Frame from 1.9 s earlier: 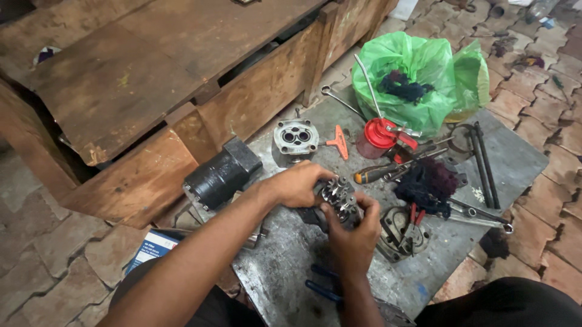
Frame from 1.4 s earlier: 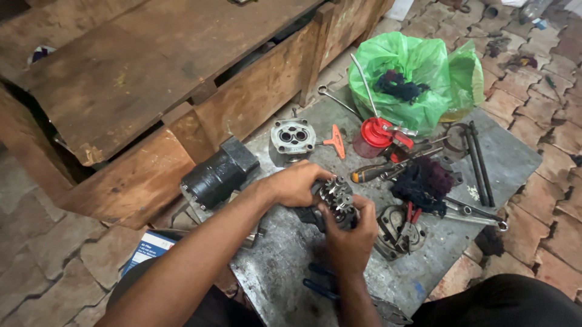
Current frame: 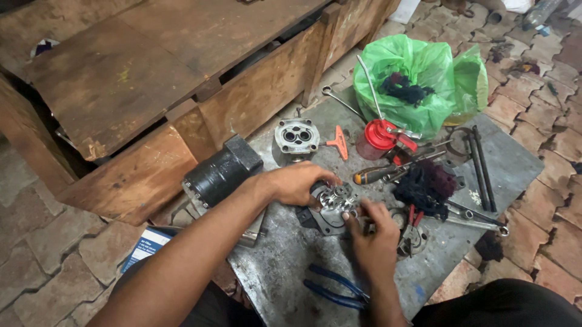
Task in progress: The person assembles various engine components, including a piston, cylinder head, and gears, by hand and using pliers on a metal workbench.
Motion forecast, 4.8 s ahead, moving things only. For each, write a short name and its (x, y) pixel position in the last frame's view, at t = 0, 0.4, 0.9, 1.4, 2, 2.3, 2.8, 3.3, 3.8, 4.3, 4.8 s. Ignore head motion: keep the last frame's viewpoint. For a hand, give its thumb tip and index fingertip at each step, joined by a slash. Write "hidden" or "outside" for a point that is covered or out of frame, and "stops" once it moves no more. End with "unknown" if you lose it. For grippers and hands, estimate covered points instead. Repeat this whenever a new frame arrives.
red oil can with long spout: (376, 138) (376, 138) (376, 139) (406, 110) (471, 223) (461, 216) (454, 218) (452, 215) (452, 214) (445, 217) (437, 216)
right hand: (346, 215)/(360, 200) (379, 193)/(386, 181) (411, 122)/(408, 132) (475, 80)/(466, 84) (500, 190)/(488, 186) (475, 187)/(468, 187) (461, 187)/(456, 188) (457, 185)/(453, 185) (461, 185)/(454, 183) (451, 189)/(448, 188) (445, 188)/(436, 184)

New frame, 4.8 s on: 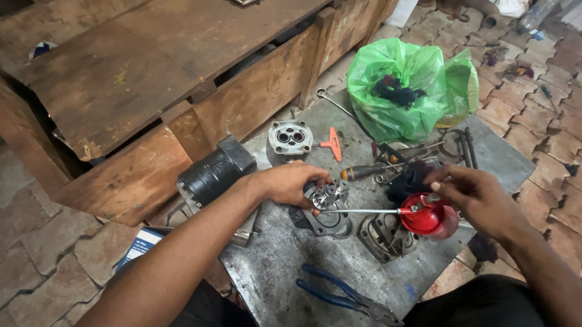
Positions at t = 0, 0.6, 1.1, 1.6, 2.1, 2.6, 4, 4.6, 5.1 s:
red oil can with long spout: (427, 216) (403, 147) (369, 138) stops
left hand: (313, 214)/(322, 187) (313, 215)/(322, 188) (320, 218)/(332, 187) (311, 229)/(331, 178) (309, 230)/(331, 177) (309, 231)/(333, 180) (307, 230)/(337, 179) (308, 230)/(335, 181) (306, 225)/(335, 180)
right hand: (436, 188)/(427, 184) (464, 114)/(448, 115) (415, 130)/(407, 134) (364, 208)/(354, 185) (361, 232)/(361, 197) (315, 228)/(346, 197) (311, 227)/(351, 206) (366, 224)/(388, 190) (307, 224)/(348, 199)

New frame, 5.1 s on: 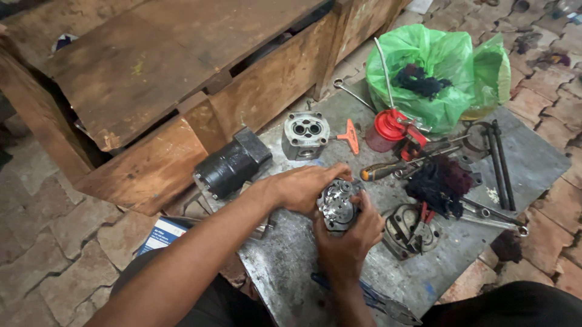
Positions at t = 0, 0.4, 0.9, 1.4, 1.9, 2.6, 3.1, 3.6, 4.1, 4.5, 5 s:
right hand: (320, 217)/(363, 193) (354, 207)/(390, 185) (367, 227)/(379, 198) (343, 213)/(376, 191) (367, 230)/(375, 205) (350, 210)/(375, 185) (321, 214)/(361, 193) (365, 216)/(375, 176) (320, 214)/(361, 192) (383, 210)/(410, 185) (376, 233)/(380, 197)

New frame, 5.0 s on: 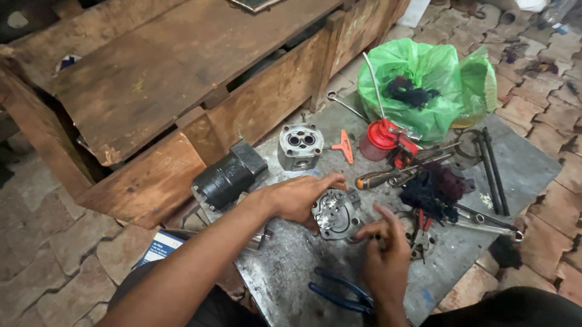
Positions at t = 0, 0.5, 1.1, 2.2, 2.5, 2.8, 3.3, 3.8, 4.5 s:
left hand: (314, 234)/(347, 180) (318, 232)/(343, 191) (323, 220)/(343, 189) (323, 222)/(351, 195) (325, 225)/(344, 211) (322, 207)/(339, 194) (320, 207)/(343, 196) (322, 217)/(344, 209) (321, 216)/(344, 208)
right hand: (372, 241)/(374, 205) (317, 235)/(349, 207) (330, 229)/(351, 210) (346, 247)/(365, 214) (345, 243)/(366, 213) (334, 247)/(363, 210) (322, 253)/(359, 216) (314, 252)/(357, 226) (312, 251)/(356, 227)

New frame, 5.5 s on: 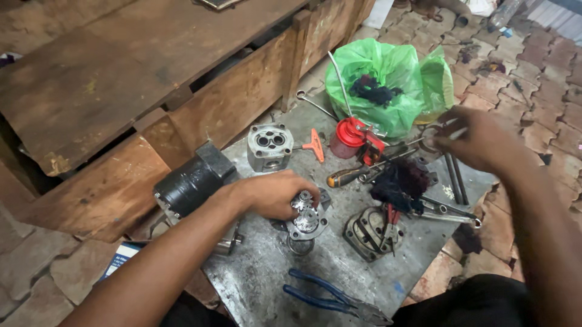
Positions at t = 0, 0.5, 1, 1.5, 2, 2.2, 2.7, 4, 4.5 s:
left hand: (293, 216)/(316, 206) (292, 217)/(316, 207) (295, 234)/(316, 207) (312, 233)/(312, 205) (310, 224)/(309, 200) (309, 226)/(310, 203) (311, 239)/(316, 208) (312, 238)/(321, 199) (310, 232)/(318, 200)
right hand: (431, 148)/(439, 129) (455, 167)/(455, 152) (443, 175)/(448, 159) (399, 174)/(405, 168) (295, 259)/(334, 202) (307, 252)/(335, 214) (314, 250)/(338, 213) (309, 256)/(337, 211) (305, 252)/(338, 209)

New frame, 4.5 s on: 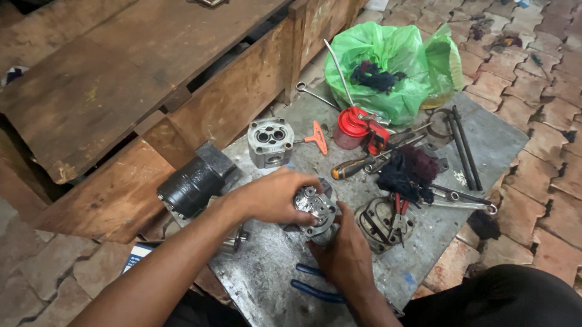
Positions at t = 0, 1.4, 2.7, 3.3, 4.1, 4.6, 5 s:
dark blue rag: (400, 180) (400, 180) (400, 180) (433, 102) (257, 111) (215, 83) (298, 97)
left hand: (312, 224)/(319, 192) (295, 215)/(324, 191) (252, 106)/(246, 80) (272, 104)/(275, 82) (254, 81)/(269, 110) (226, 70)/(238, 91) (275, 92)/(325, 92)
right hand: (309, 244)/(341, 200) (310, 247)/(340, 197) (431, 151)/(436, 133) (440, 111)/(444, 98) (319, 138)/(308, 116) (361, 115)/(361, 90) (318, 109)/(320, 92)

